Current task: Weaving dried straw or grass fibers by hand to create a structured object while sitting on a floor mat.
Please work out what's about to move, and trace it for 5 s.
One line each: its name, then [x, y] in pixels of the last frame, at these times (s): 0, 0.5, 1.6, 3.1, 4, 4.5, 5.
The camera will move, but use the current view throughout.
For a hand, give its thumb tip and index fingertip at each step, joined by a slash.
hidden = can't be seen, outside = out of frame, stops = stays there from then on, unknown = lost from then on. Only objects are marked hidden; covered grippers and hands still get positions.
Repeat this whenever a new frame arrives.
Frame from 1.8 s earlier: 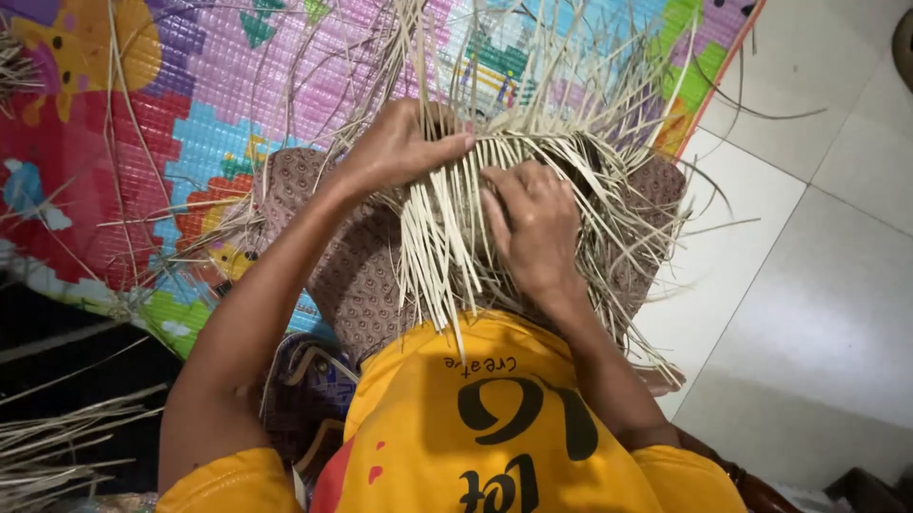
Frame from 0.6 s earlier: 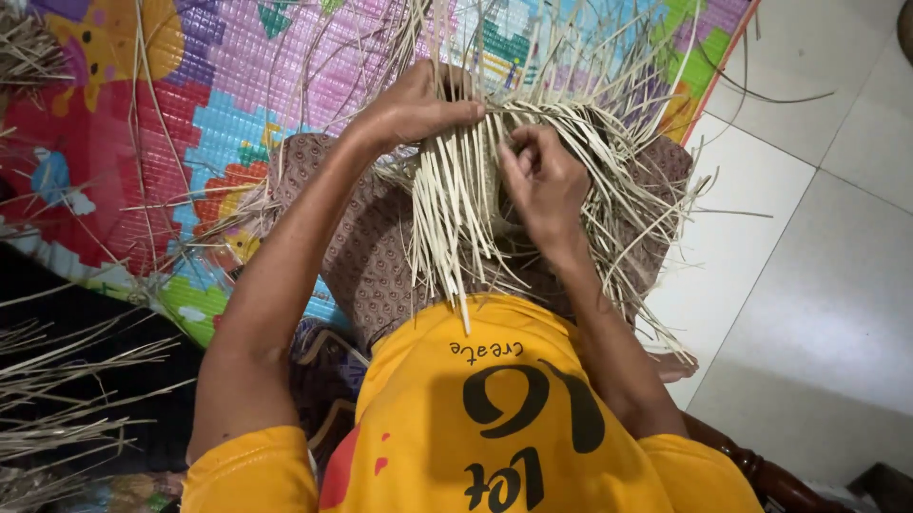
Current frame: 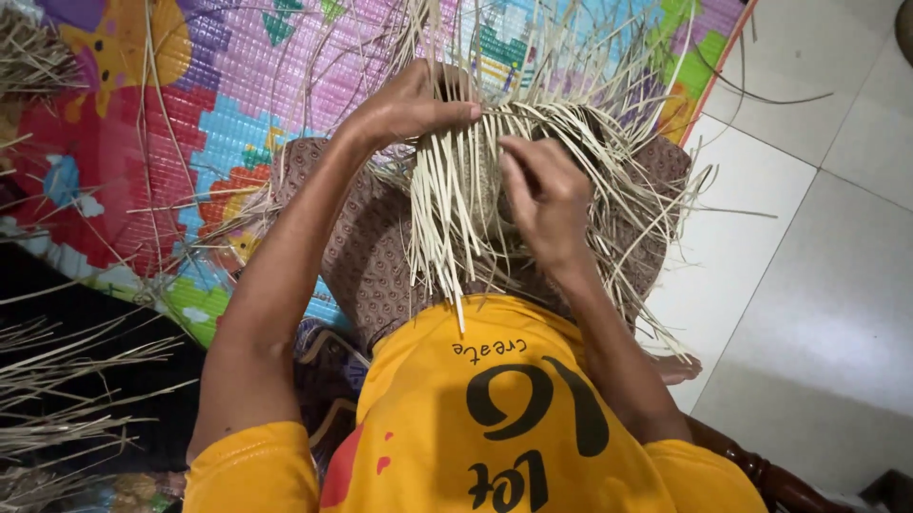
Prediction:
left hand: [479, 113]/[468, 88] [478, 112]/[465, 76] [483, 96]/[428, 47] [485, 102]/[463, 74] [485, 113]/[473, 107] stops
right hand: [508, 155]/[499, 138] [479, 170]/[475, 174] [556, 146]/[555, 133] [502, 144]/[496, 125] [500, 154]/[498, 137] [507, 151]/[505, 129] [503, 147]/[500, 129]

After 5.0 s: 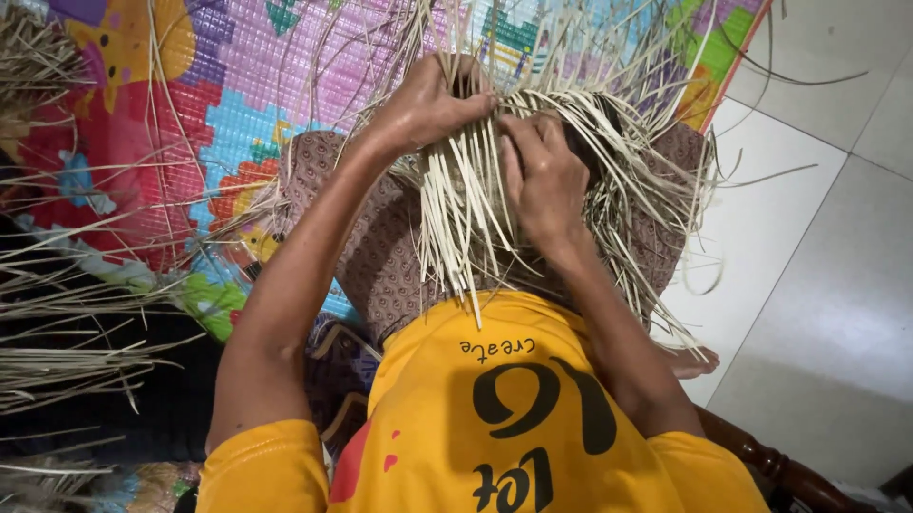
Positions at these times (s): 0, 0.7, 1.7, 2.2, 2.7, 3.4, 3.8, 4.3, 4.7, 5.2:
partly woven straw basket: [526, 171] [525, 171] [520, 170] [518, 170] [517, 169] [522, 167] [522, 170] [552, 171] [564, 174] [553, 170]
left hand: [493, 104]/[476, 101] [488, 100]/[469, 104] [502, 106]/[482, 96] [485, 104]/[478, 103] [481, 109]/[480, 108] [481, 105]/[472, 103] [484, 99]/[483, 83] [507, 98]/[505, 72] [521, 97]/[512, 97] [519, 95]/[498, 105]
right hand: [508, 136]/[505, 118] [497, 113]/[492, 107] [498, 96]/[496, 93] [494, 120]/[484, 119] [512, 75]/[528, 71] [494, 147]/[510, 134] [530, 178]/[529, 168] [633, 265]/[622, 272] [682, 280]/[660, 293] [694, 271]/[683, 282]

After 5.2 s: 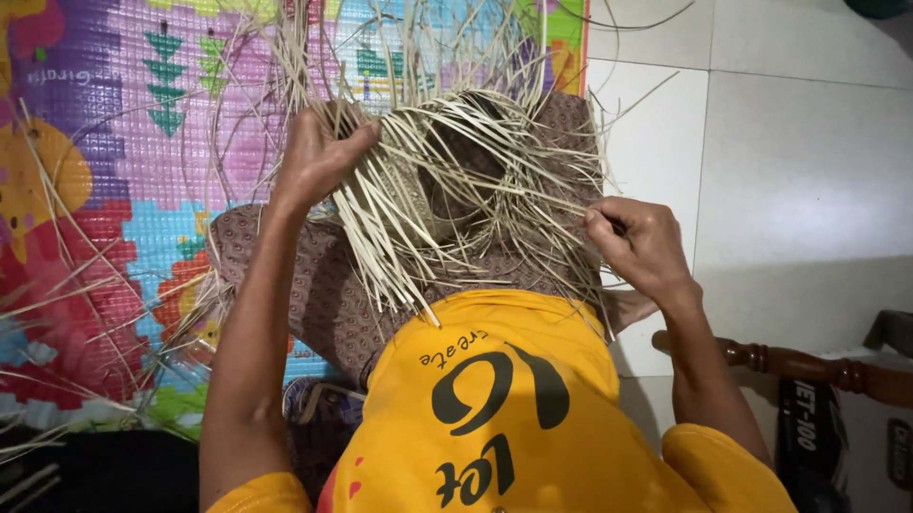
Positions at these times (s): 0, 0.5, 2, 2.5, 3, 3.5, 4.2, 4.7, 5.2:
partly woven straw basket: [434, 177] [430, 172] [435, 174] [397, 197] [415, 181] [437, 174] [433, 177] [393, 195] [405, 191]
left hand: [378, 124]/[364, 139] [378, 132]/[368, 136] [388, 129]/[378, 140] [347, 139]/[348, 149] [489, 269]/[508, 221] [488, 274]/[509, 252] [523, 251]/[530, 206] [142, 187]/[113, 170] [336, 161]/[328, 168]
right hand: [590, 217]/[586, 230] [586, 217]/[595, 228] [592, 200]/[594, 206] [534, 190]/[532, 200] [514, 237]/[525, 244] [537, 258]/[544, 271] [580, 229]/[566, 212] [418, 164]/[400, 151] [384, 186]/[371, 170]

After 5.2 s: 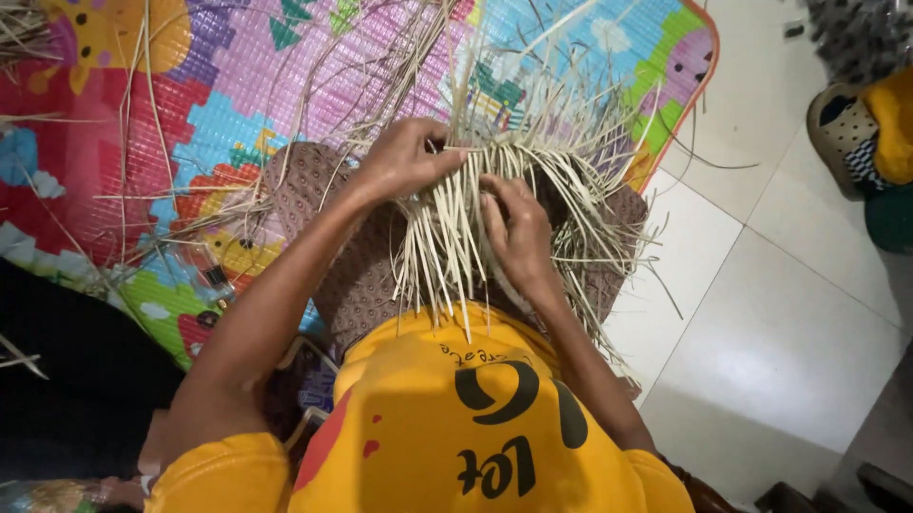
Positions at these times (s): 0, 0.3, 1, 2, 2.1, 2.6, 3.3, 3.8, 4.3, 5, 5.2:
left hand: [460, 154]/[446, 155] [461, 149]/[444, 163] [471, 153]/[460, 153] [469, 153]/[462, 152] [467, 156]/[459, 156] [452, 123]/[452, 145] [394, 150]/[387, 151] [453, 146]/[444, 137] [462, 152]/[452, 158] [480, 152]/[466, 162] [473, 148]/[469, 142]
right hand: [486, 197]/[481, 177] [487, 216]/[483, 204] [492, 145]/[503, 130] [482, 159]/[476, 142] [484, 142]/[480, 133] [470, 155]/[474, 145] [478, 142]/[482, 145] [478, 141]/[475, 138] [474, 153]/[473, 149] [489, 119]/[487, 117] [487, 145]/[486, 129]

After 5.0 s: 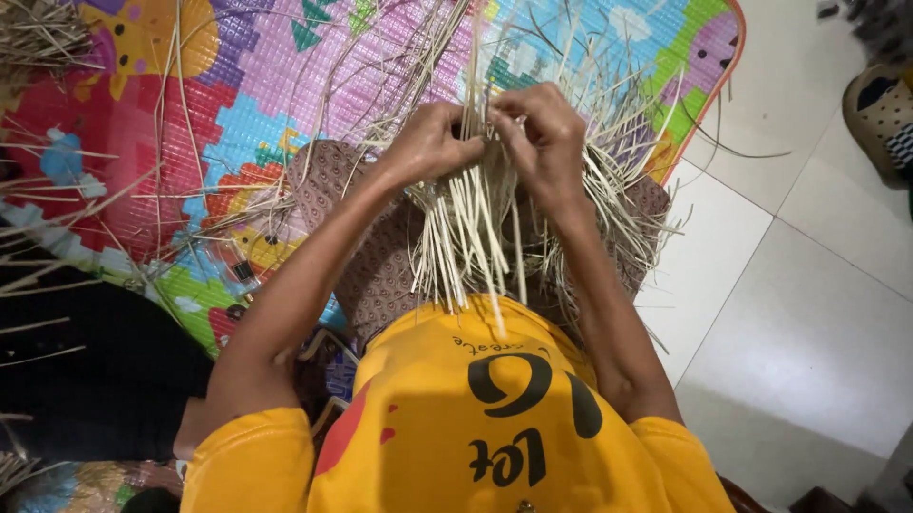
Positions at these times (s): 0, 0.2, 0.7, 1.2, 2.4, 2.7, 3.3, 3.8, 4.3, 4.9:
partly woven straw basket: [508, 194] [509, 192] [511, 192] [510, 192] [514, 206] [518, 202] [516, 206] [523, 192] [551, 213] [534, 198]
left hand: [491, 142]/[478, 152] [484, 139]/[481, 132] [477, 136]/[472, 133] [486, 142]/[486, 131] [493, 130]/[478, 131] [498, 124]/[478, 141] [494, 143]/[466, 141] [476, 117]/[461, 127] [451, 170]/[454, 136] [490, 203]/[483, 193]
right hand: [500, 109]/[498, 106] [498, 135]/[497, 119] [491, 144]/[493, 137] [494, 136]/[499, 124] [497, 167]/[505, 159] [491, 177]/[492, 154] [493, 177]/[484, 169] [428, 220]/[421, 211] [543, 184]/[527, 165] [485, 207]/[488, 187]

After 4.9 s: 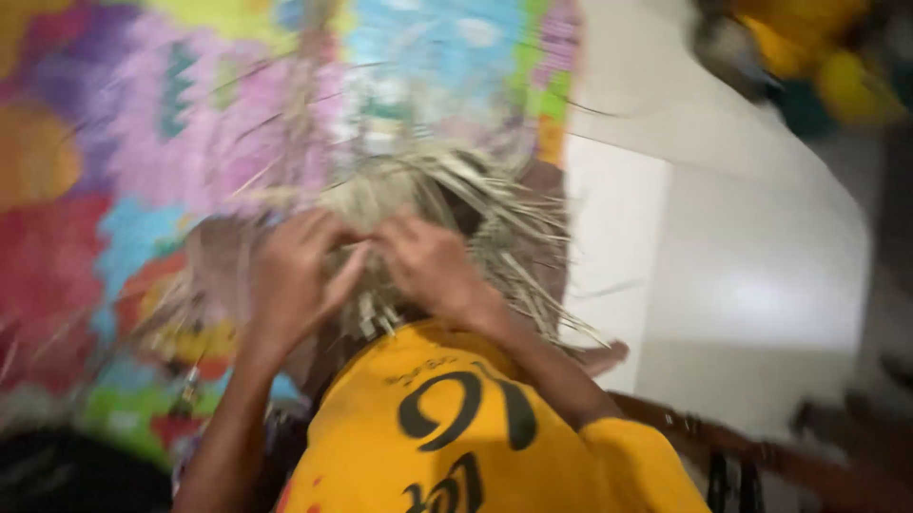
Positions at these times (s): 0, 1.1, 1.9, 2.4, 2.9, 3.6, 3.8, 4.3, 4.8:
left hand: [365, 247]/[356, 241] [346, 195]/[350, 182] [351, 186]/[347, 174] [341, 197]/[348, 184] [347, 200]/[342, 163] [341, 194]/[344, 185] [347, 195]/[348, 187] [349, 193]/[350, 196] [354, 198]/[354, 186]
right hand: [377, 249]/[375, 230] [391, 205]/[387, 175] [383, 214]/[364, 178] [366, 201]/[363, 196] [350, 183]/[348, 176] [362, 198]/[358, 194] [360, 194]/[356, 191] [368, 186]/[357, 186] [365, 185]/[361, 178]

